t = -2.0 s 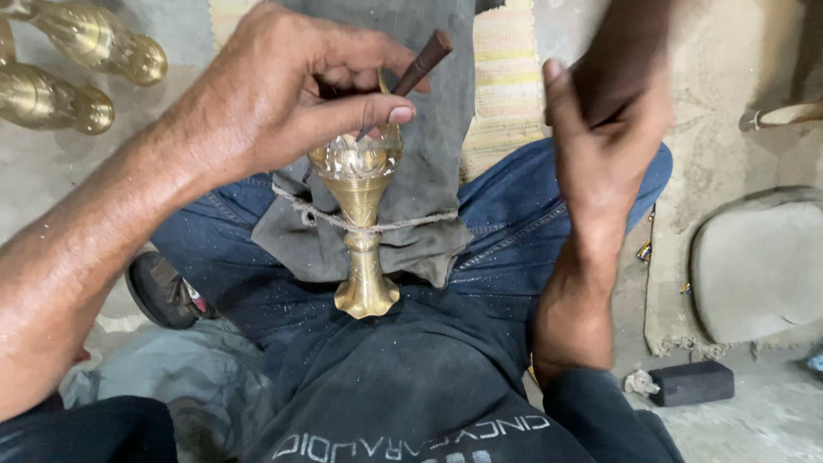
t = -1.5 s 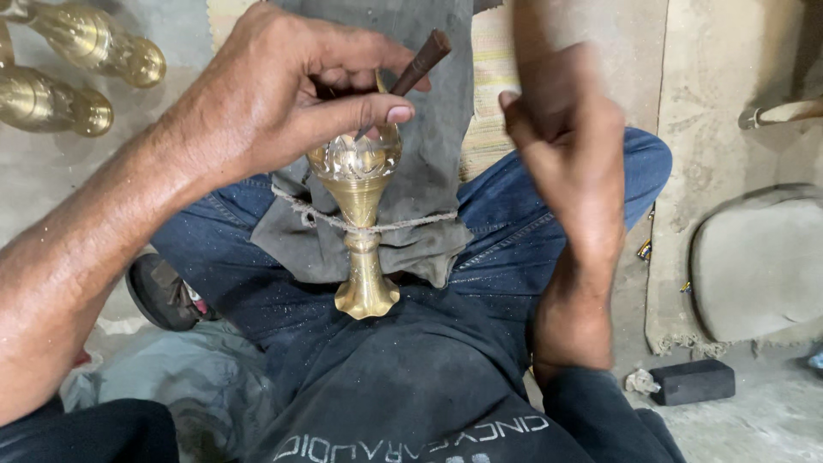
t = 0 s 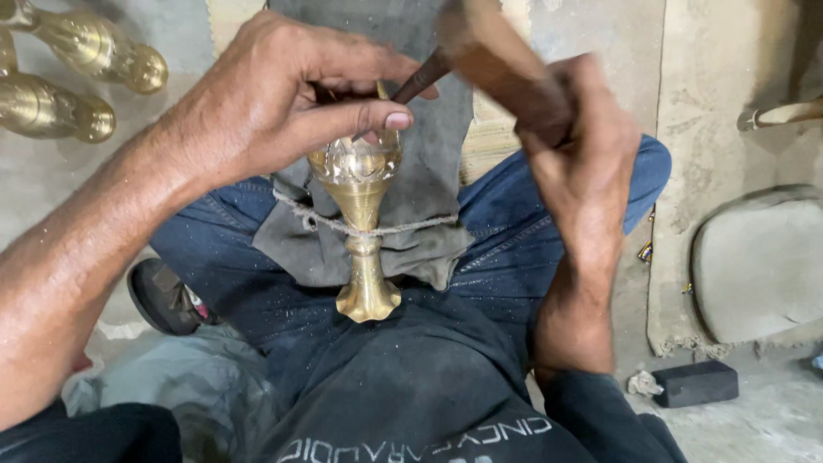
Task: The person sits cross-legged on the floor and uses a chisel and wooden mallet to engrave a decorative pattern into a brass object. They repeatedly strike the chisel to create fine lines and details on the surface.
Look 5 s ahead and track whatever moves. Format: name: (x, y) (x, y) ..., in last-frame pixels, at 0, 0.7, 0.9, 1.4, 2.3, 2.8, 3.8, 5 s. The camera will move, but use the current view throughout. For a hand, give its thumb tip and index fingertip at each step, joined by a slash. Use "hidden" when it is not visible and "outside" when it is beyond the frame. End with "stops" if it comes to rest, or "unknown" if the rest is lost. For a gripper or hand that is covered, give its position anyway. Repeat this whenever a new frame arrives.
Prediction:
dark metal chisel: (406, 91) (408, 94) (408, 95) (407, 94) (405, 93) (402, 91) (356, 32) (372, 60)
wooden mallet: (505, 68) (503, 70) (545, 80) (509, 72) (640, 80) (562, 76) (542, 48) outside
left hand: (403, 129)/(414, 78) (401, 125)/(420, 79) (402, 127)/(424, 81) (403, 125)/(423, 83) (403, 123)/(432, 82) (393, 122)/(419, 78) (342, 52)/(354, 31) (382, 90)/(381, 42)
right hand: (524, 95)/(551, 97) (529, 109)/(557, 91) (523, 120)/(551, 99) (539, 115)/(558, 95) (562, 93)/(582, 97) (549, 99)/(598, 69) (503, 91)/(545, 49) (404, 37)/outside

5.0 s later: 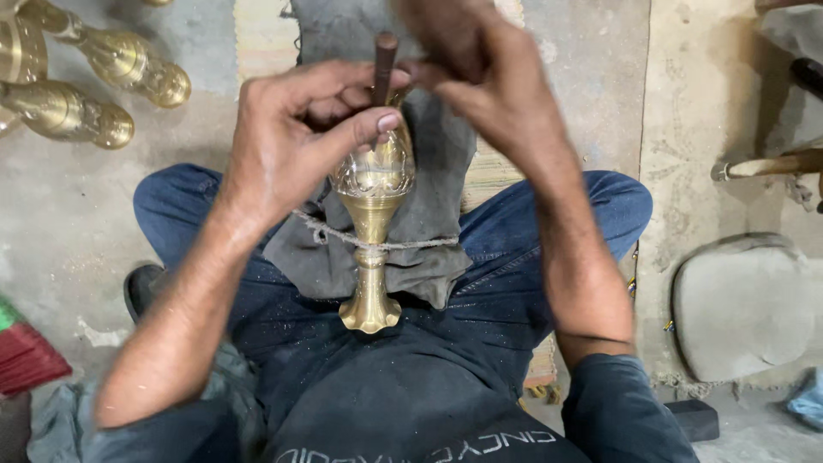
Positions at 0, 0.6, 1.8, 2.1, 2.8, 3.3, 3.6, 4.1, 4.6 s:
dark metal chisel: (381, 93) (400, 101) (402, 105) stops
wooden mallet: (444, 28) (503, 27) (557, 33) (481, 39) (522, 30) (568, 34) (483, 42) (560, 39) (609, 32)
left hand: (387, 121)/(390, 77) (405, 128)/(410, 89) (406, 135)/(412, 94) (405, 136)/(413, 97) (408, 135)/(419, 94) stops
right hand: (411, 75)/(433, 25) (513, 61)/(543, 17) (520, 62)/(554, 66) (516, 63)/(547, 54) (532, 64)/(565, 54) (523, 61)/(558, 59) (525, 62)/(556, 46) (554, 42)/(572, 52) (558, 49)/(573, 48)

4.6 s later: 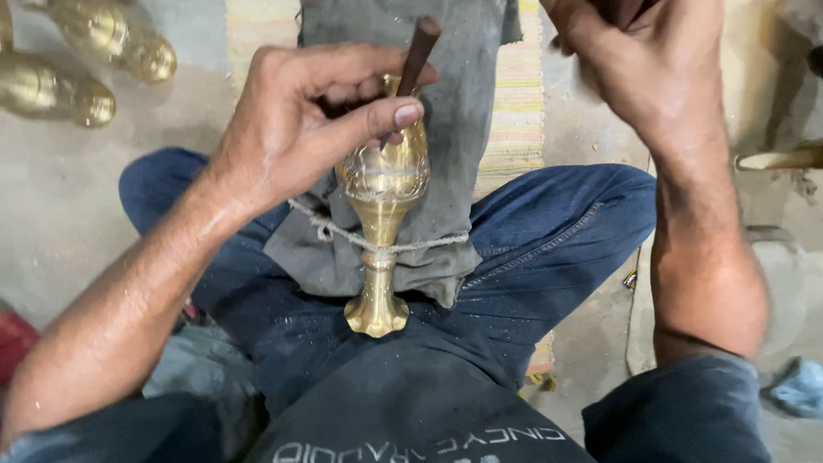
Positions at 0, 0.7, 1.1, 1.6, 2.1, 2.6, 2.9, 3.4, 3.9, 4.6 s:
dark metal chisel: (408, 84) (408, 87) (408, 88) (409, 88) (407, 89) (390, 63) (239, 45) (356, 50) (380, 69) (383, 67)
wooden mallet: (620, 10) (604, 15) (580, 21) (595, 23) (499, 26) (473, 13) (367, 62) (474, 33) (462, 4) (527, 15)
engraved brass vase: (382, 206) (382, 206) (382, 206) (382, 206) (382, 206) (382, 206) (377, 190) (361, 198) stops
left hand: (407, 116)/(418, 70) (408, 116)/(423, 71) (404, 118)/(422, 76) (406, 118)/(430, 73) (405, 117)/(427, 76) (381, 86)/(386, 36) (261, 49)/(244, 3) (372, 80)/(364, 27) (383, 104)/(386, 62) (389, 99)/(392, 51)
right hand: (565, 26)/(581, 26) (549, 36)/(588, 52) (543, 63)/(569, 14) (553, 65)/(581, 29) (550, 62)/(590, 17) (491, 69)/outside (381, 163)/(397, 34) (435, 83)/(459, 14) (502, 46)/outside (502, 36)/(538, 33)

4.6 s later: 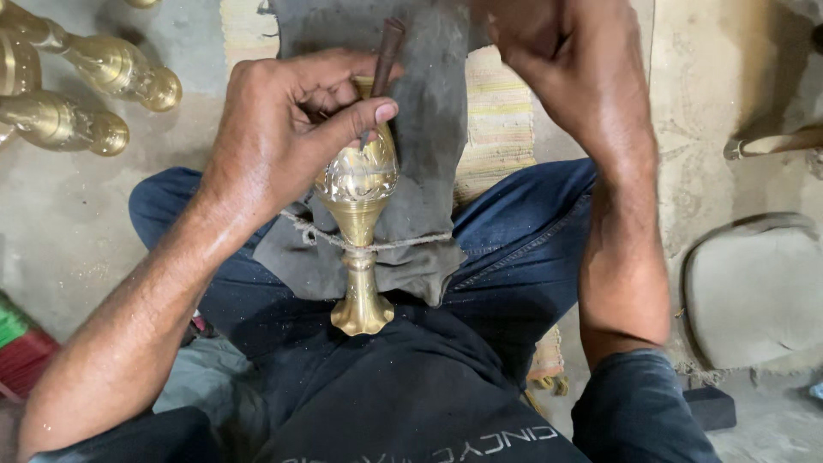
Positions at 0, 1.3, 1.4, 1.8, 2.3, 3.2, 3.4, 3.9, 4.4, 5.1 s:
wooden mallet: (521, 21) (460, 29) (527, 27) (512, 14) (484, 4) (466, 20) (504, 22) (555, 13) (535, 15) (463, 18)
right hand: (497, 44)/(532, 37) (497, 59)/(518, 34) (504, 72)/(518, 30) (503, 41)/(535, 0) (500, 31)/(547, 21) (499, 39)/(531, 22) (497, 26)/(536, 24) (501, 14)/(551, 30) (501, 40)/(531, 33) (504, 52)/(533, 33)

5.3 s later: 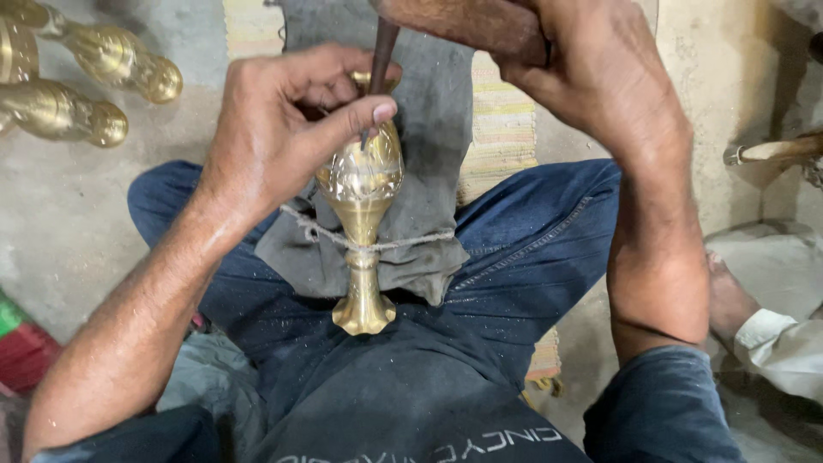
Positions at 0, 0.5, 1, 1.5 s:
wooden mallet: (465, 22) (464, 21) (470, 18) (535, 21)

